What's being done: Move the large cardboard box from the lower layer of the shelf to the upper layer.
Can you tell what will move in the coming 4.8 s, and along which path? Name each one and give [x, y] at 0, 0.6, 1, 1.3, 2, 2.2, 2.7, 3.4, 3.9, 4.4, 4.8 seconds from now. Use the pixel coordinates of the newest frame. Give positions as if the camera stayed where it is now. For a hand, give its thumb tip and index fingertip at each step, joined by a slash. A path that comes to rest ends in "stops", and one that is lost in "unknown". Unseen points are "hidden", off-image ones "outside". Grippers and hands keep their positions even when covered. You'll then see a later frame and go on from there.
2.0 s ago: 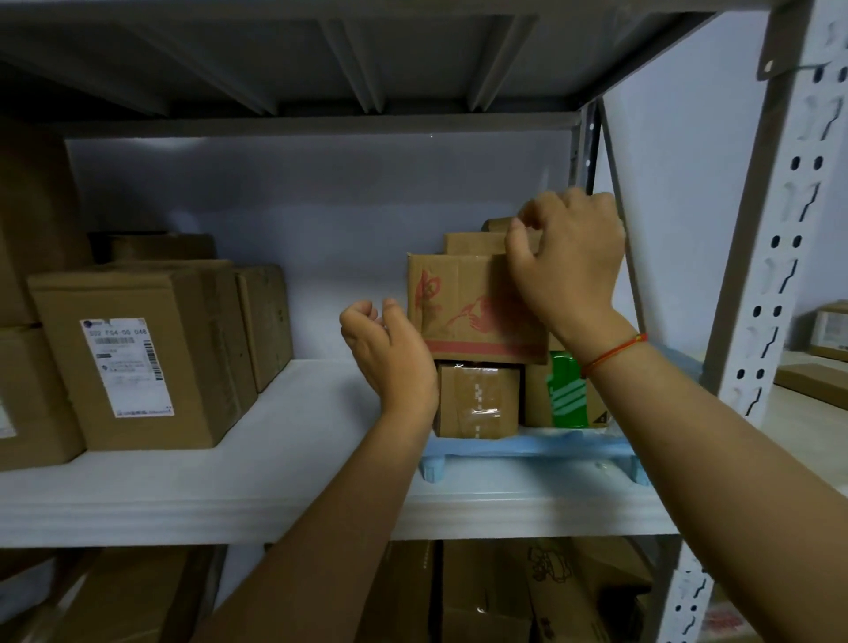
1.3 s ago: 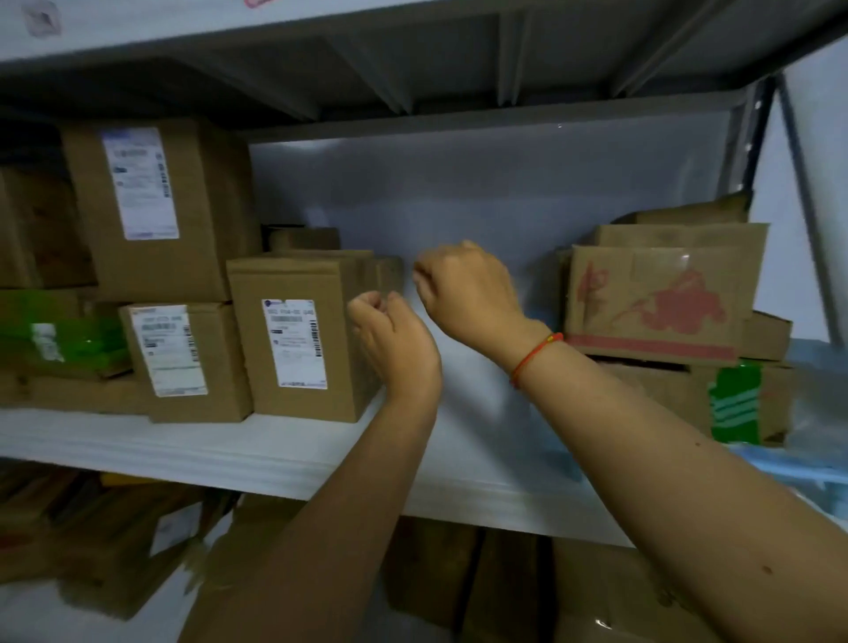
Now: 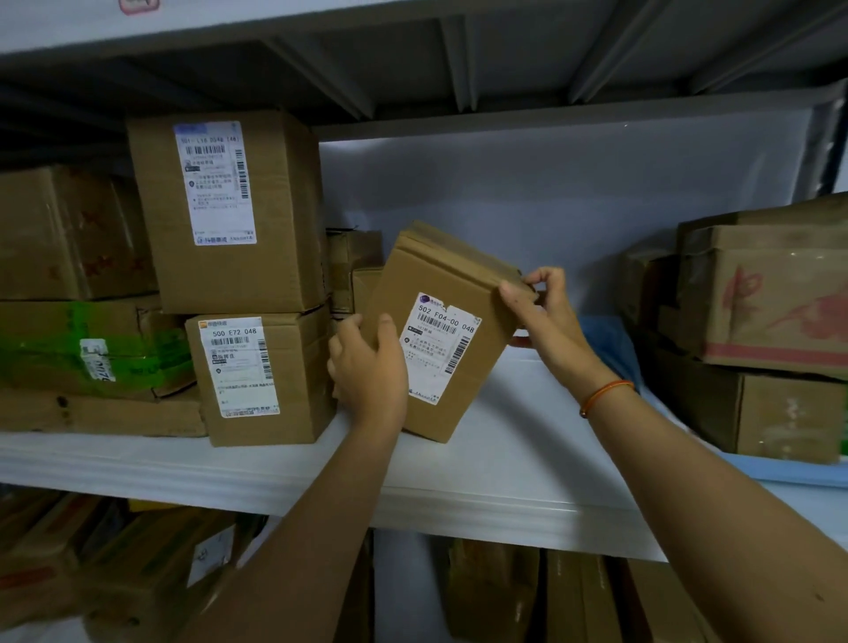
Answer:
cardboard box with 502 F04 label: [440, 331] [454, 329] [455, 219] outside outside outside outside outside outside stops
cardboard box marked 5642: [487, 317] [487, 317] [487, 317] [487, 317] [487, 317] [487, 317] [487, 317] [487, 317] [487, 317] [487, 317] [406, 319]
left hand: [381, 313]/[366, 314] [354, 362]/[368, 363] [304, 335]/[318, 316] outside/[208, 9] outside outside outside outside outside [381, 213]/[389, 219] [372, 294]/[365, 281]
right hand: [499, 281]/[520, 281] [520, 324]/[559, 304] [589, 217]/[673, 134] unknown

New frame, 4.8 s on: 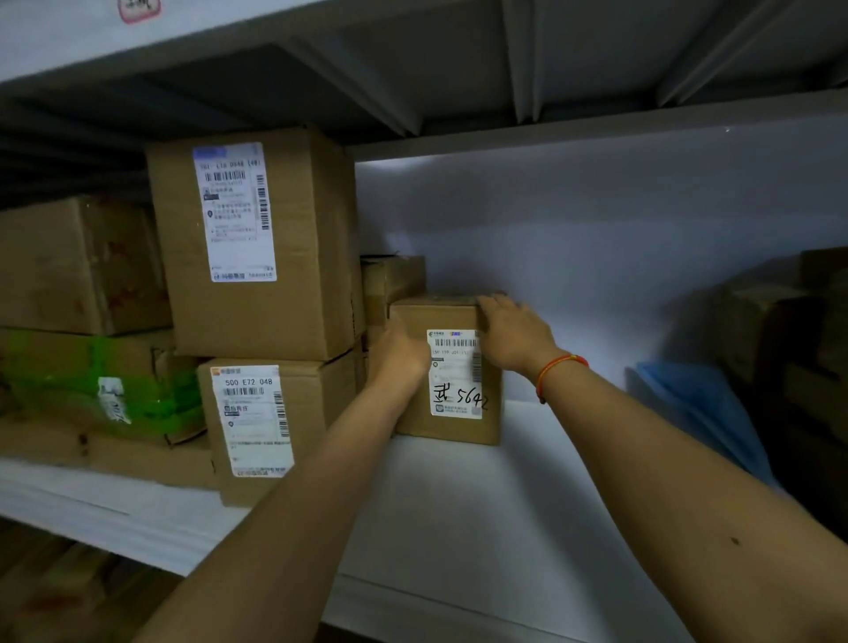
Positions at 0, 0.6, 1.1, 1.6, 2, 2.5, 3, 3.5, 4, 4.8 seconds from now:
cardboard box marked 5642: [448, 369] [504, 356] [521, 353] [537, 360] [531, 353] [577, 296] hidden hidden hidden hidden
left hand: [408, 339]/[402, 320] [439, 306]/[420, 302] [461, 294]/[441, 292] [484, 315]/[476, 334] [476, 323]/[475, 351] [502, 310]/[472, 340] unknown
right hand: [480, 329]/[475, 298] [551, 323]/[556, 347] [539, 347]/[564, 335] [562, 354]/[558, 377] [551, 360]/[590, 358] [670, 303]/[709, 283] unknown

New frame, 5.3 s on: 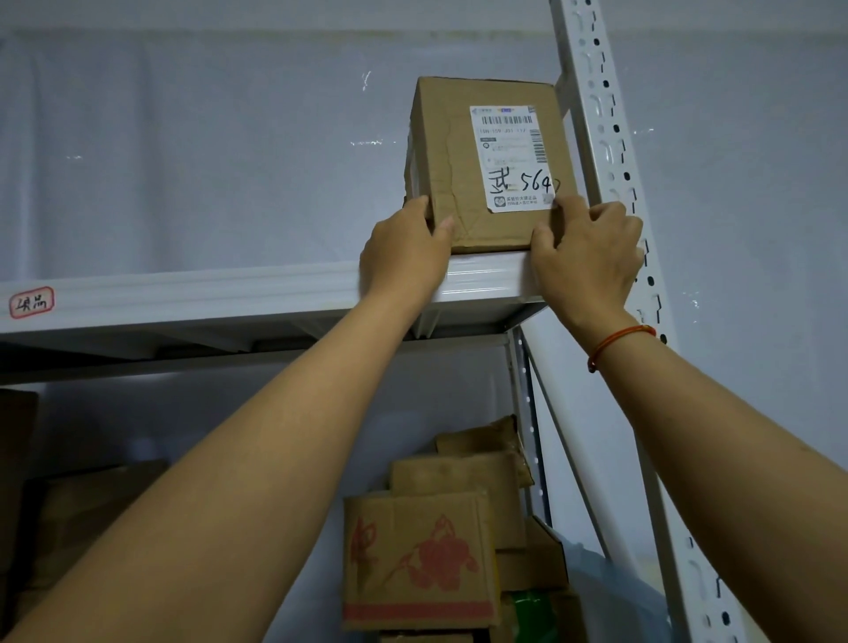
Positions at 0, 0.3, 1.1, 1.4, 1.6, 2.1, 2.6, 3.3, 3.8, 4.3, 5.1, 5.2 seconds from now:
large cardboard box with purple-marked label: [13, 464] [13, 464] [13, 464] [13, 464] [13, 464] [14, 471] [26, 435] [125, 459] [109, 443] [114, 151] [290, 153] [300, 162]
left hand: [448, 210]/[434, 205] [449, 223]/[418, 187] [44, 420]/[55, 406] outside outside outside outside outside outside outside [246, 218]/[192, 138] [263, 229]/[242, 174]
right hand: [547, 216]/[562, 195] [529, 228]/[547, 206] [136, 415]/[163, 405] outside outside outside outside/[1, 466] [73, 506]/[133, 502] [89, 498]/[164, 485] [119, 129]/[212, 183] [331, 201]/[367, 128] [340, 222]/[355, 171]

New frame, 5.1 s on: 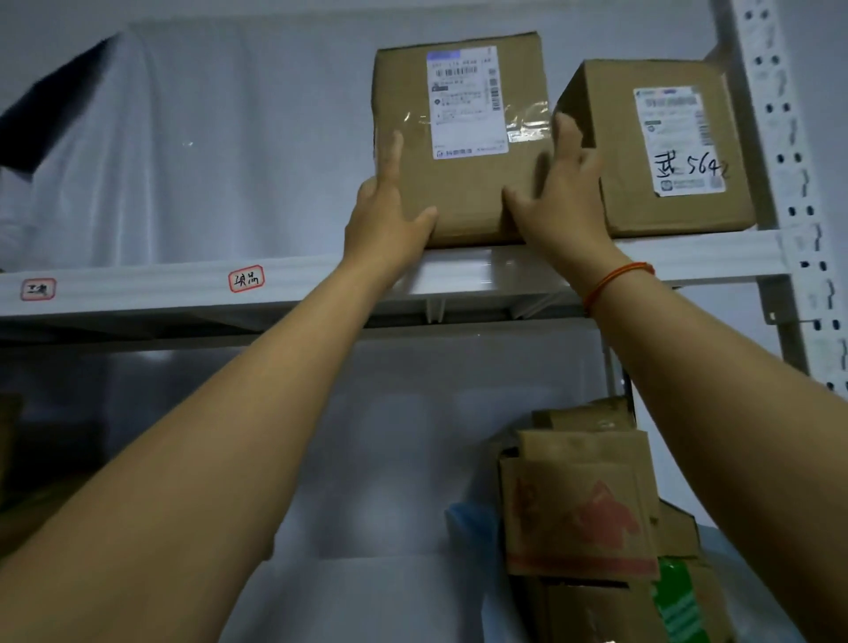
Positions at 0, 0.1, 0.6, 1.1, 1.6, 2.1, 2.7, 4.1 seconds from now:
large cardboard box with purple-marked label: [464, 141] [469, 149] [481, 164] [457, 205] stops
cardboard box with 500 E72 label: [46, 625] [46, 625] [46, 625] [46, 625] [46, 625] [46, 625] [33, 629] [253, 482]
left hand: [434, 204]/[391, 130] [443, 214]/[421, 162] [445, 222]/[437, 204] [396, 240]/[397, 238] [147, 345]/[159, 364] [55, 489]/[45, 483] [31, 546]/[24, 565] [210, 490]/[219, 481]
right hand: [513, 188]/[554, 116] [513, 207]/[529, 158] [512, 232]/[525, 237] [502, 233]/[511, 257] [301, 335]/[311, 324] [174, 469]/[183, 467] [180, 527]/[164, 547] [322, 485]/[376, 422]

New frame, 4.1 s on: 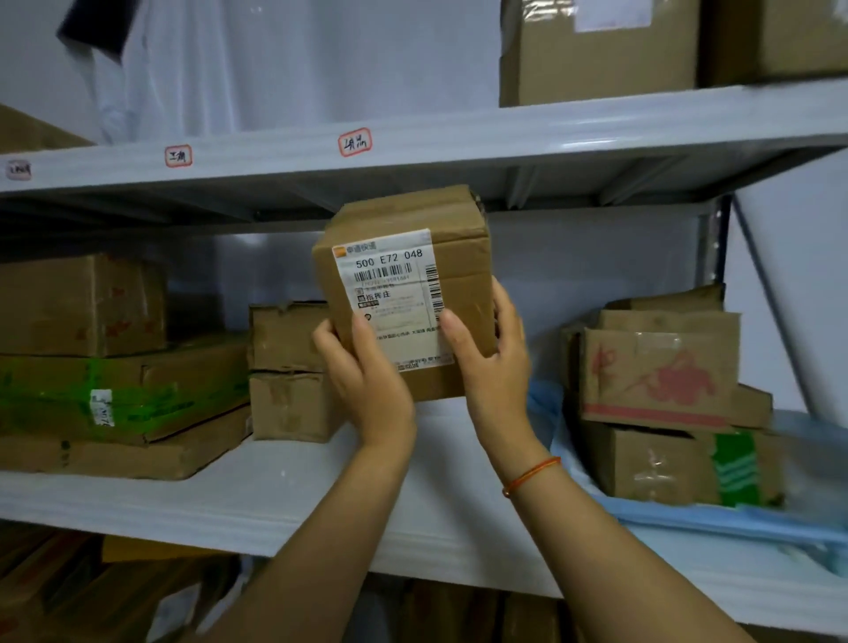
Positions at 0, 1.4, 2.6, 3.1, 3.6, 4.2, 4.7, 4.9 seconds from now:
cardboard box with 500 E72 label: [408, 292] outside outside [631, 26] stops
taped cardboard box marked 5050: [289, 337] [289, 337] [289, 337] [289, 337] [289, 337] [293, 334] [302, 330] [307, 326]
left hand: [354, 314]/[357, 311] outside [581, 58]/[556, 17] [404, 250]/[408, 251] [227, 354]/[232, 346] [257, 333]/[245, 326] [261, 319]/[265, 320] [262, 312]/[269, 312]
right hand: [445, 314]/[481, 275] outside [680, 56]/[693, 41] [534, 216]/[550, 202] [353, 351]/[358, 360] [319, 336]/[342, 334] [324, 333]/[337, 332] [342, 315]/[339, 327]

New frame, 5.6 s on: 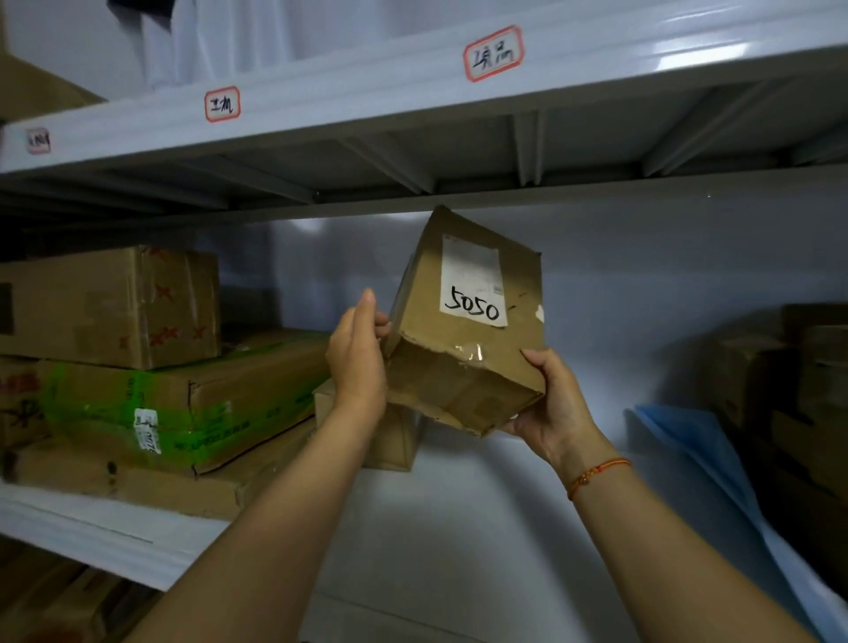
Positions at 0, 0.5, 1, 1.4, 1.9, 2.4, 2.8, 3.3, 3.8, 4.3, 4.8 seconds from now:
taped cardboard box marked 5050: [466, 321] [536, 372] [563, 447] hidden hidden outside outside outside outside hidden hidden
left hand: [367, 290]/[391, 321] [471, 371]/[452, 395] [385, 427]/[417, 421] unknown
right hand: [515, 353]/[502, 348] [602, 417]/[608, 409] [642, 359]/[612, 356] [753, 50]/[633, 181] unknown

